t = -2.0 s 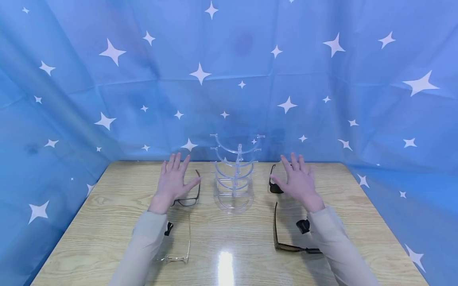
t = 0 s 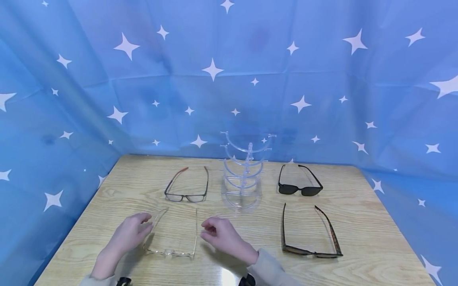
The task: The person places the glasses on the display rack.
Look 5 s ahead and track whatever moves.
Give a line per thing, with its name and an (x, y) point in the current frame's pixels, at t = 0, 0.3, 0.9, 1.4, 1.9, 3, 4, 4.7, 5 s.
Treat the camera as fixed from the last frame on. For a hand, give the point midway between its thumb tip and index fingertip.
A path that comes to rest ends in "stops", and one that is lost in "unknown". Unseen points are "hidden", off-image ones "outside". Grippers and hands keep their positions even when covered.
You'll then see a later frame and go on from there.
clear thin-framed eyeglasses: (172, 245) (172, 245) (171, 245) (172, 246) (186, 242) (230, 229) (242, 208) (243, 193) (243, 188)
left hand: (157, 222) (157, 225) (157, 227) (159, 229) (173, 225) (213, 213) (226, 195) (227, 181) (227, 176)
right hand: (207, 232) (204, 231) (199, 234) (200, 234) (216, 230) (258, 217) (268, 198) (269, 183) (268, 177)

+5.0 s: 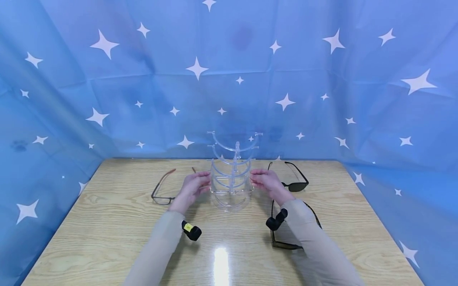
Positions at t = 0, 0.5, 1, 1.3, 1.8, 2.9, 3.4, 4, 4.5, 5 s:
left hand: (216, 176) (216, 174) (217, 176) (217, 177) (213, 176) (192, 186) (174, 191) (157, 187) (155, 183) (161, 184)
right hand: (256, 175) (256, 173) (256, 175) (256, 175) (259, 174) (243, 189) (226, 193) (206, 193) (198, 190) (199, 187)

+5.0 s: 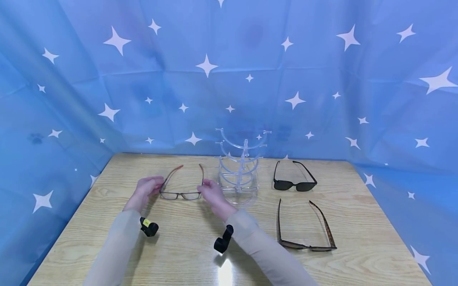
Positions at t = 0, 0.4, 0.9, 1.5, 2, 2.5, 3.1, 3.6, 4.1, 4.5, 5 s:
gray eyeglasses with reddish tips: (181, 190) (180, 190) (177, 196) (173, 202) (175, 208) (188, 215) (210, 218) (224, 219) (233, 217) (238, 207) (240, 194)
left hand: (169, 180) (168, 182) (163, 187) (158, 194) (161, 200) (172, 205) (192, 209) (206, 208) (215, 205) (221, 197) (222, 184)
right hand: (206, 184) (205, 187) (202, 192) (201, 197) (204, 202) (219, 209) (240, 213) (255, 217) (265, 215) (269, 205) (270, 187)

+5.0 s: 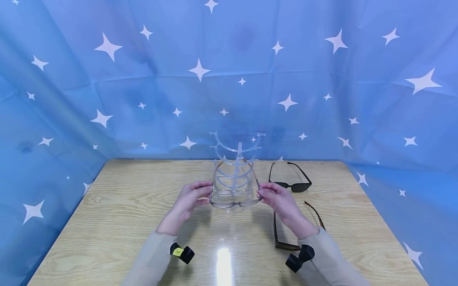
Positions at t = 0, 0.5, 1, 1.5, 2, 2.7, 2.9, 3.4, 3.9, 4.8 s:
gray eyeglasses with reddish tips: (235, 196) (234, 182) (234, 174) stops
left hand: (218, 187) (216, 174) (217, 169) (217, 169) (217, 170) (213, 176) (214, 181) (221, 194) (236, 206) (269, 223)
right hand: (265, 189) (262, 175) (262, 167) (262, 168) (262, 169) (269, 174) (272, 178) (278, 190) (287, 203) (314, 217)

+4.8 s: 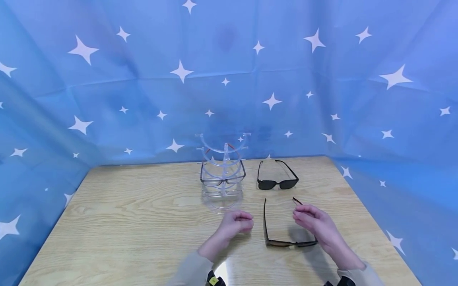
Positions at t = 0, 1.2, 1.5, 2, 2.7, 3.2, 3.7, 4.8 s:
brown tortoiseshell sunglasses: (291, 235) (292, 235) (292, 235) (293, 236) (287, 233) (274, 232) (258, 229) (235, 205)
left hand: (258, 222) (273, 227) (274, 226) (274, 225) (265, 220) (249, 220) (233, 219) (209, 199)
right hand: (301, 212) (321, 225) (321, 228) (320, 229) (319, 226) (305, 220) (291, 215) (267, 189)

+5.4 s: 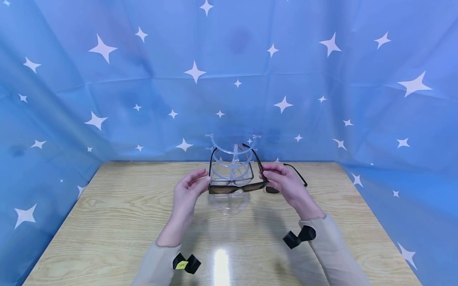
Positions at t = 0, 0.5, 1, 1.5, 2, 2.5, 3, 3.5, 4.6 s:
brown tortoiseshell sunglasses: (238, 182) (235, 168) (234, 165) stops
left hand: (214, 175) (213, 162) (213, 159) (212, 159) (212, 160) (211, 171) (219, 184) (232, 192) (266, 197)
right hand: (269, 170) (265, 159) (263, 157) (263, 158) (263, 158) (267, 165) (273, 175) (282, 181) (302, 186)

